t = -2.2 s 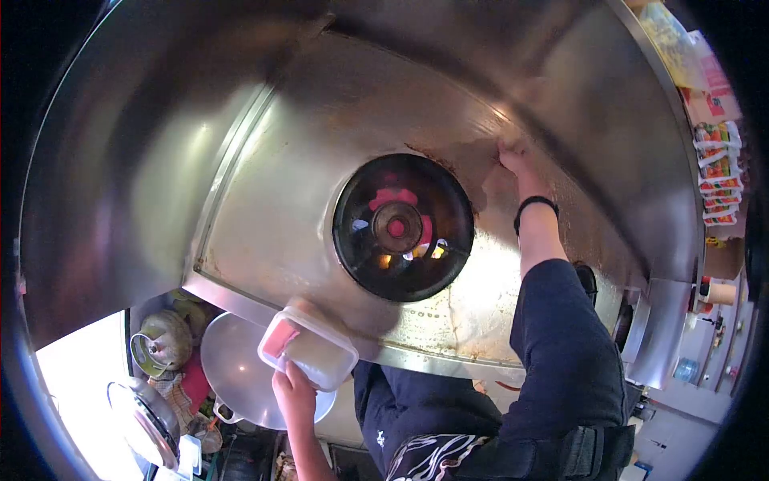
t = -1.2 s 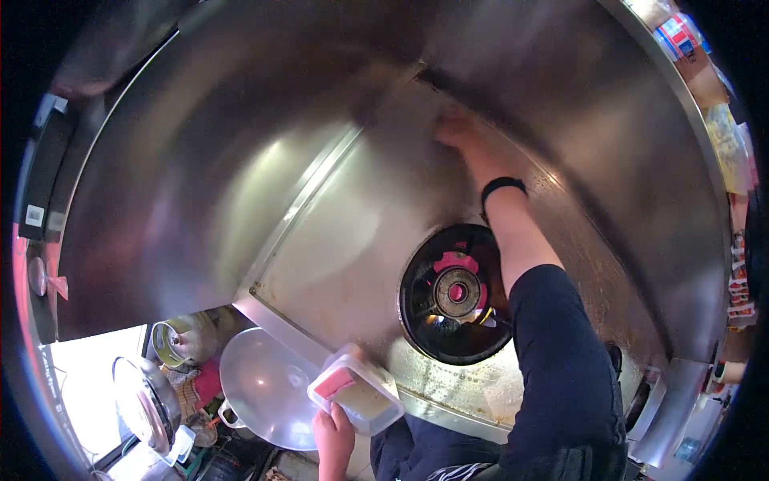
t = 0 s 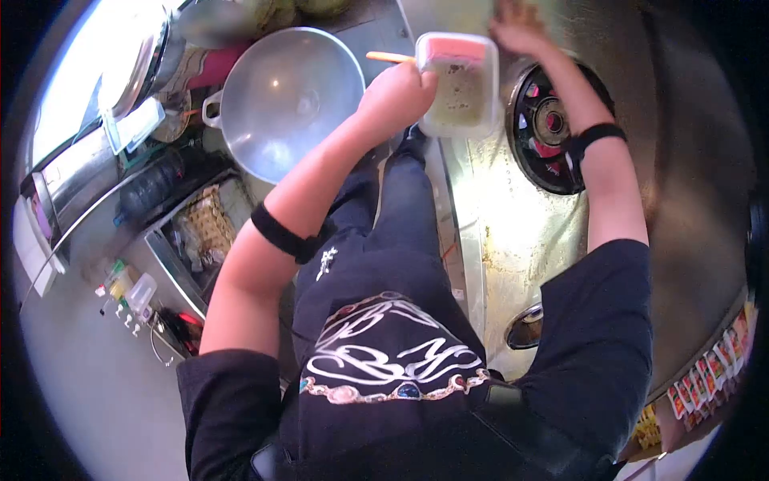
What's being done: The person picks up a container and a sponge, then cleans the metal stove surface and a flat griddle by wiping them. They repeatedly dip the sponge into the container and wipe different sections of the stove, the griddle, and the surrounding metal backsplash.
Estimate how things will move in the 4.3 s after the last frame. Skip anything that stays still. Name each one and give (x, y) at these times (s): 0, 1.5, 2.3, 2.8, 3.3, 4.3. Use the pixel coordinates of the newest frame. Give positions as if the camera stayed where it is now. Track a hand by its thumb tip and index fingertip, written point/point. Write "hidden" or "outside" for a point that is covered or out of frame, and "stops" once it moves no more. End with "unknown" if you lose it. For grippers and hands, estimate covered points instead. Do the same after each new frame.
clear plastic tub with pink sponge: (457, 84) (454, 37) (453, 62) stops
gray steel wool scrubber: (507, 14) outside outside outside (622, 40) (650, 135)
left hand: (427, 75)/(412, 93) (424, 37)/(417, 63) (425, 56)/(419, 63) (427, 56)/(416, 62) (425, 60)/(416, 65) (428, 55)/(422, 60)
right hand: (495, 19)/outside (541, 4)/outside outside outside (608, 26)/(613, 28) (644, 127)/(646, 128)

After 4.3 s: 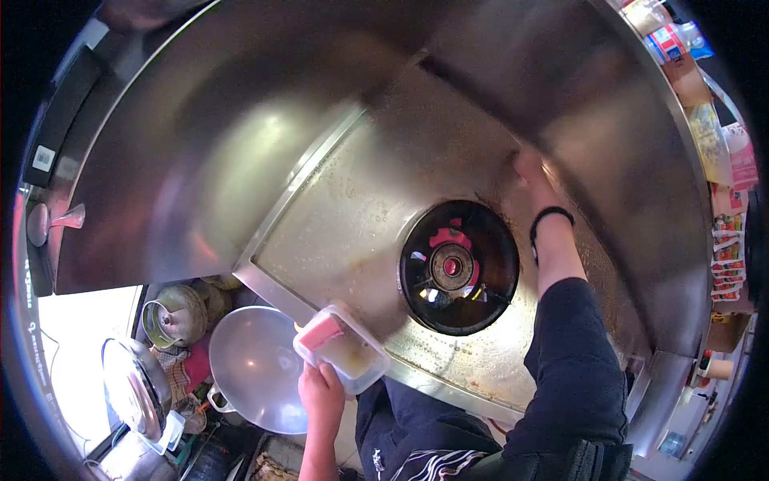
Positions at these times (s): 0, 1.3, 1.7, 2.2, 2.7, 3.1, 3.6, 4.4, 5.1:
clear plastic tub with pink sponge: (342, 349) (331, 345) (330, 344) (336, 348) (334, 355) (333, 350) (332, 353) (326, 341) (344, 408)
gray steel wool scrubber: (523, 155) (472, 190) (393, 205) (562, 230) (540, 118) (523, 89) (551, 107) (536, 280) (536, 375)
left hand: (322, 363)/(324, 359) (314, 359)/(313, 353) (313, 357)/(312, 357) (319, 360)/(318, 352) (313, 361)/(309, 354) (319, 361)/(316, 361) (315, 363)/(312, 362) (314, 351)/(318, 354) (332, 423)/(339, 425)
right hand: (514, 157)/(516, 153) (468, 193)/(460, 187) (393, 213)/(391, 209) (563, 221)/(564, 215) (537, 129)/(534, 119) (519, 110)/(511, 96) (546, 123)/(536, 109) (537, 284)/(546, 265) (519, 381)/(536, 369)

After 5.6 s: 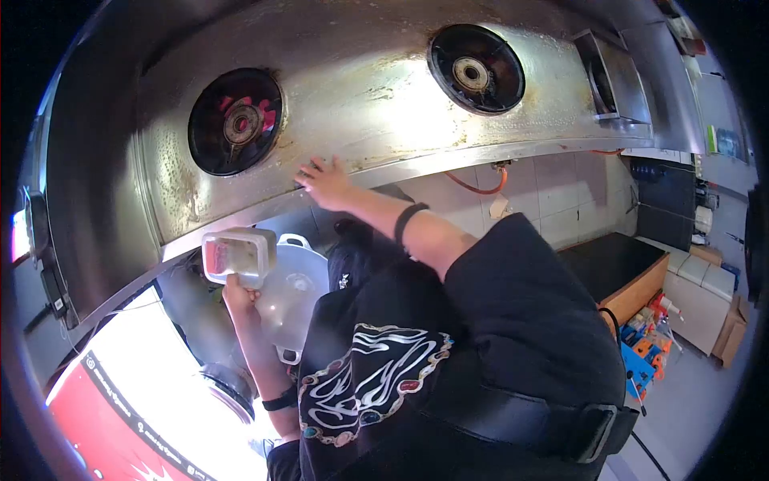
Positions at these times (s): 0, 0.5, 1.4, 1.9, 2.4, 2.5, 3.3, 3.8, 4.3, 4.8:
clear plastic tub with pink sponge: (238, 256) (256, 203) (267, 175) (280, 158) (295, 117) (292, 99) (307, 99) (277, 151) (271, 191) (265, 203)
gray steel wool scrubber: (315, 177) (457, 134) (397, 64) (394, 57) (374, 57) (352, 41) (311, 74) (315, 58) (432, 5) (282, 7)
left hand: (234, 272)/(245, 276) (251, 217)/(263, 223) (261, 191)/(273, 201) (267, 170)/(277, 180) (278, 123)/(278, 139) (275, 104)/(274, 122) (294, 106)/(299, 122) (261, 165)/(274, 176) (257, 201)/(267, 202) (251, 215)/(263, 218)
right hand: (310, 193)/(299, 176) (440, 142)/(444, 126) (383, 79)/(387, 56) (376, 79)/(371, 60) (355, 64)/(357, 64) (348, 44)/(352, 43) (319, 82)/(314, 84) (305, 63)/(302, 44) outside (270, 15)/(269, 7)

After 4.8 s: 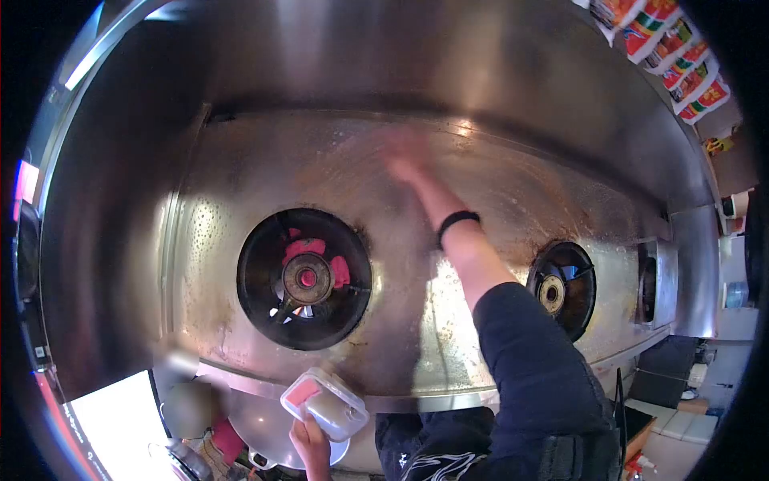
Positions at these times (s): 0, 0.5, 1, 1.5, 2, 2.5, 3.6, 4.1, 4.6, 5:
clear plastic tub with pink sponge: (324, 404) (306, 404) (307, 404) (304, 398) (300, 402) (333, 449) (531, 423) (525, 431) (582, 389) (608, 383)
gray steel wool scrubber: (404, 146) (382, 202) (419, 150) (461, 222) (439, 343) (425, 371) (620, 351) (587, 363) (608, 316) (635, 301)
left hand: (307, 416)/(317, 417) (289, 413)/(294, 411) (289, 413)/(295, 413) (288, 409)/(290, 409) (289, 417)/(301, 420) (319, 465)/(326, 462) (528, 436)/(524, 437) (523, 442)/(516, 445) (584, 397)/(578, 401) (613, 387)/(603, 393)
right hand: (387, 151)/(387, 136) (377, 207)/(373, 185) (399, 155)/(408, 140) (448, 232)/(450, 211) (433, 357)/(423, 337) (418, 387)/(411, 369) (613, 356)/(614, 346) (583, 369)/(586, 358) (603, 326)/(608, 311) (629, 300)/(635, 291)

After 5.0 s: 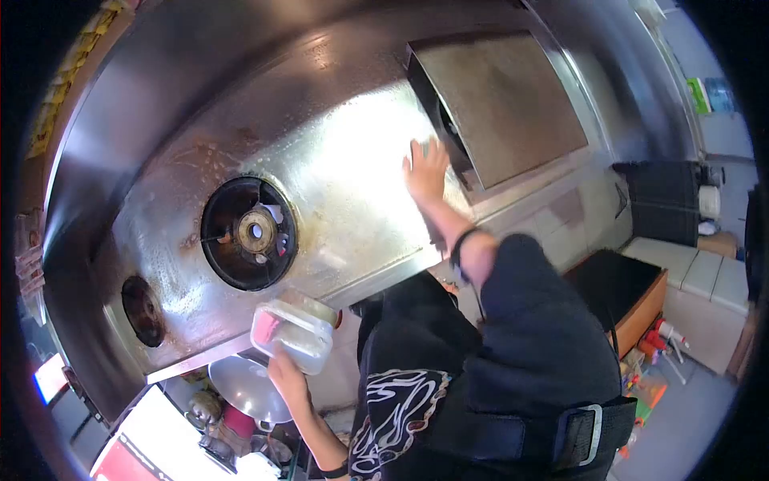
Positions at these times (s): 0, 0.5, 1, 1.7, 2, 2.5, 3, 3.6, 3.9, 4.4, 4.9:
clear plastic tub with pink sponge: (292, 334) (291, 340) (290, 326) (289, 321) (286, 330) (286, 330) (305, 347) (445, 272) (499, 237) (522, 256) (539, 288)
gray steel wool scrubber: (424, 156) (410, 99) (395, 94) (367, 43) (394, 47) (351, 211) (375, 245) (564, 159) (560, 170) (564, 126) (549, 98)
left hand: (277, 345)/(291, 346) (278, 352)/(293, 353) (273, 337)/(290, 335) (280, 331)/(284, 332) (282, 343)/(278, 336) (273, 341)/(289, 342) (292, 360)/(304, 367) (438, 286)/(434, 291) (498, 247)/(491, 245) (525, 268)/(520, 271) (541, 301)/(546, 308)
right hand: (407, 163)/(415, 143) (392, 105)/(403, 90) (372, 97)/(384, 82) (356, 44)/(362, 38) (377, 38)/(392, 30) (349, 231)/(337, 213) (375, 264)/(368, 246) (551, 167)/(555, 158) (558, 181)/(551, 170) (561, 135)/(556, 119) (548, 106)/(540, 91)

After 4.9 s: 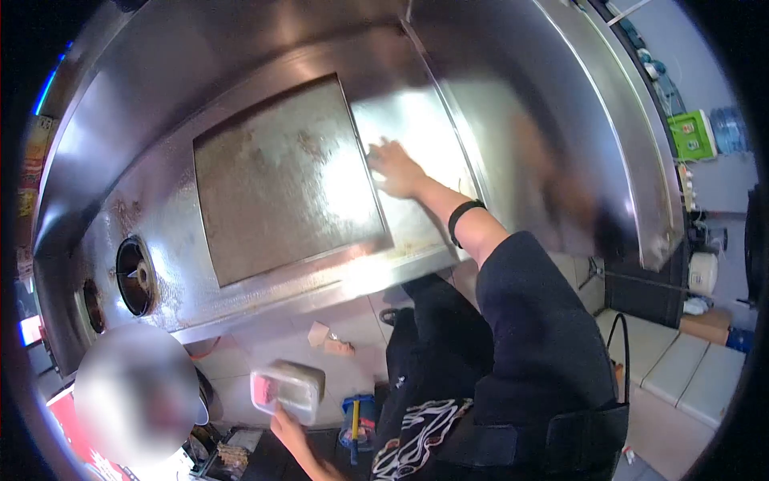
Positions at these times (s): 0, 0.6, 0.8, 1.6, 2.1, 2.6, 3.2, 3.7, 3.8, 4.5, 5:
clear plastic tub with pink sponge: (286, 391) (276, 357) (281, 352) (274, 300) (307, 245) (332, 245) (301, 307) (307, 327) (310, 329) (309, 320) (310, 318)
gray steel wool scrubber: (383, 158) (413, 89) (384, 160) (415, 178) (310, 254) (327, 229) (387, 172) (389, 153) (395, 108) (397, 74) (399, 69)
left hand: (275, 404)/(290, 412) (269, 375)/(275, 365) (272, 368)/(281, 364) (256, 324)/(266, 333) (288, 263)/(293, 279) (308, 264)/(318, 283) (283, 323)/(296, 334) (287, 341)/(299, 346) (291, 345)/(302, 349) (292, 335)/(303, 338) (295, 332)/(303, 332)
right hand: (376, 171)/(370, 150) (392, 107)/(396, 90) (378, 169)/(373, 155) (411, 184)/(409, 172) (334, 277)/(330, 270) (342, 251)/(329, 237) (381, 188)/(372, 170) (377, 169)/(369, 147) (378, 121)/(379, 102) (372, 82)/(383, 66) (372, 81)/(382, 64)

